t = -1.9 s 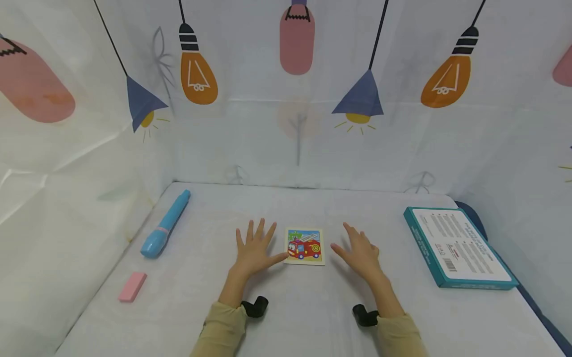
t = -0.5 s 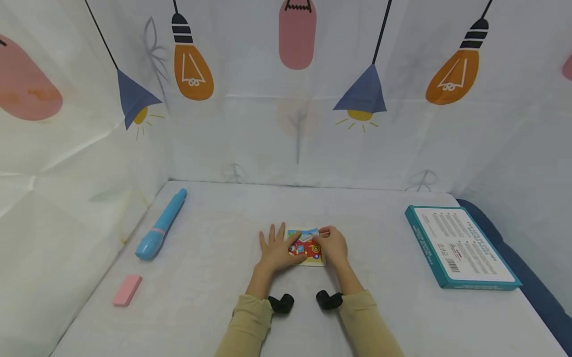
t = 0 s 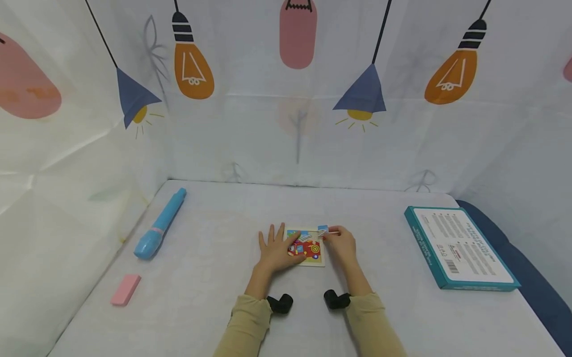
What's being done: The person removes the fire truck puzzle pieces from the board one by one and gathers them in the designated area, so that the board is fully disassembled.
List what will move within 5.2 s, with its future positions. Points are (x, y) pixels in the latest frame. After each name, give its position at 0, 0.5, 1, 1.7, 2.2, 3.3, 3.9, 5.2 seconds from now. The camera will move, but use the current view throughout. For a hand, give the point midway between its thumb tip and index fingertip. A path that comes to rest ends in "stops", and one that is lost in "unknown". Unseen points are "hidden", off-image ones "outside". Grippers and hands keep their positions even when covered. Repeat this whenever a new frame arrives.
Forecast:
blue sky and ladder corner puzzle piece: (323, 230) (340, 230) (358, 231) (384, 232) (391, 235) (390, 237) hidden (391, 239)
right hand: (328, 235) (347, 234) (367, 235) (394, 238) (401, 240) (402, 241) (387, 236) (348, 232)

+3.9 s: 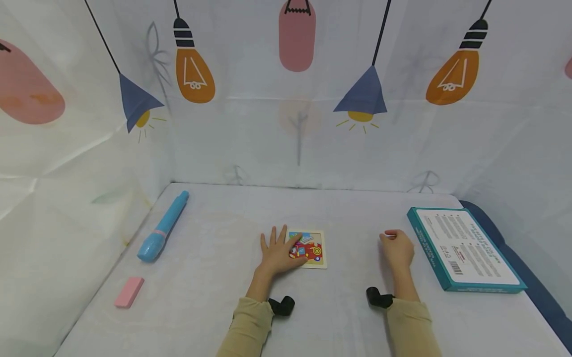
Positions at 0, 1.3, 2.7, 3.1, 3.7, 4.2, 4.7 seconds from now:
blue sky and green edge puzzle piece: (306, 237) (306, 237) (306, 237) (304, 236) (310, 232) (328, 229) (347, 231)
right hand: (390, 238) (350, 234) (314, 241) (310, 240) (316, 236) (334, 231) (354, 233)

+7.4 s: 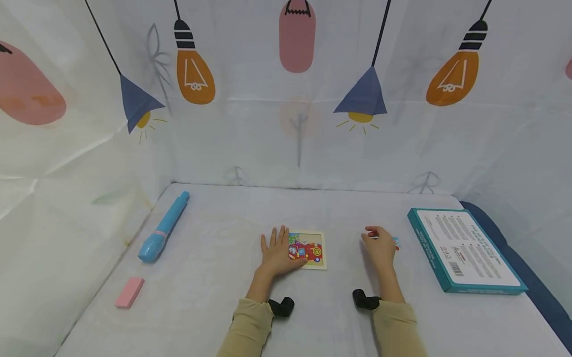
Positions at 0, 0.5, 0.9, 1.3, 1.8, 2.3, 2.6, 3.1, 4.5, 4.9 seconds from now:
green tree corner puzzle piece: (294, 238) (294, 238) (294, 238) (294, 238) (294, 238) (293, 235) (301, 231) (322, 228) (364, 239) (368, 241)
right hand: (369, 233) (344, 233) (328, 234) (316, 234) (299, 245) (297, 241) (306, 233) (327, 231) (374, 242) (380, 244)

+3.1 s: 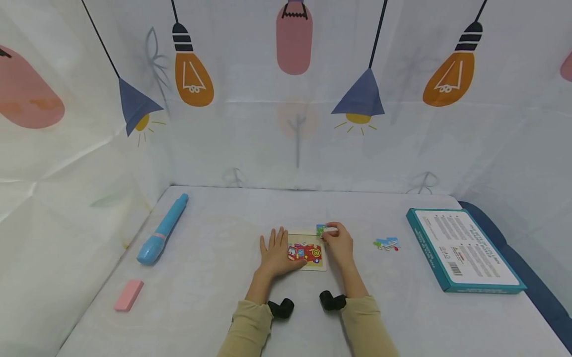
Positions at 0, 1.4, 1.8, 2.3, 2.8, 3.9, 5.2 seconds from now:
green tree corner puzzle piece: (321, 229) (363, 239) (367, 242) hidden hidden (368, 243) (368, 243)
red and yellow truck rear puzzle piece: (316, 251) (316, 251) (316, 251) (316, 251) (316, 251) (315, 251) (326, 243)
right hand: (326, 231) (373, 242) (379, 244) (370, 238) (350, 236) (318, 252) (333, 245)

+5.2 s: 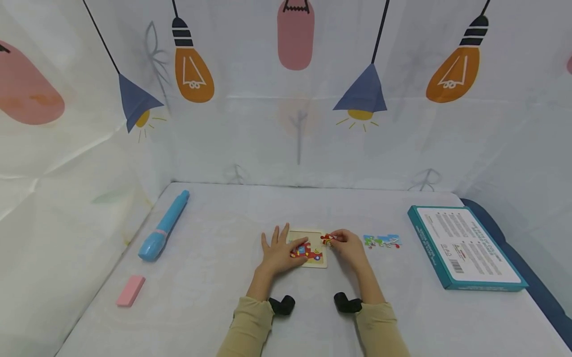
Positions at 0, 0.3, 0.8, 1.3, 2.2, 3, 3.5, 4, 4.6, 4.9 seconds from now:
red and yellow truck rear puzzle piece: (327, 240) (338, 238) (355, 240) (370, 246) (394, 252) stops
right hand: (334, 242) (343, 240) (363, 241) (382, 247) (406, 255) (392, 244) (365, 239) (339, 237) (311, 244) (305, 248)

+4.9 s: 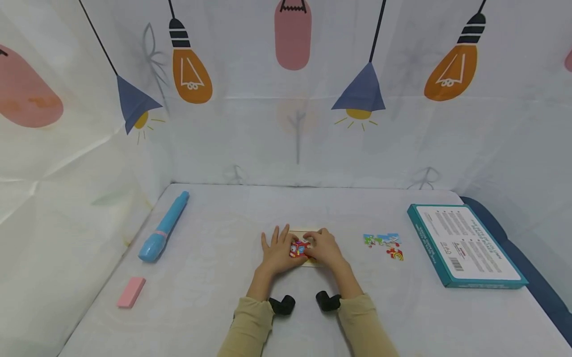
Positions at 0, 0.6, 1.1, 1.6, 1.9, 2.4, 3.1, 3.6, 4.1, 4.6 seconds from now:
red and blue truck center puzzle piece: (304, 248) (312, 241) (334, 239) (361, 244) (374, 250) (386, 255) stops
right hand: (305, 248) (311, 240) (336, 237) (364, 244) (378, 250) (392, 254) (379, 243) (355, 236) (336, 235) (313, 240)

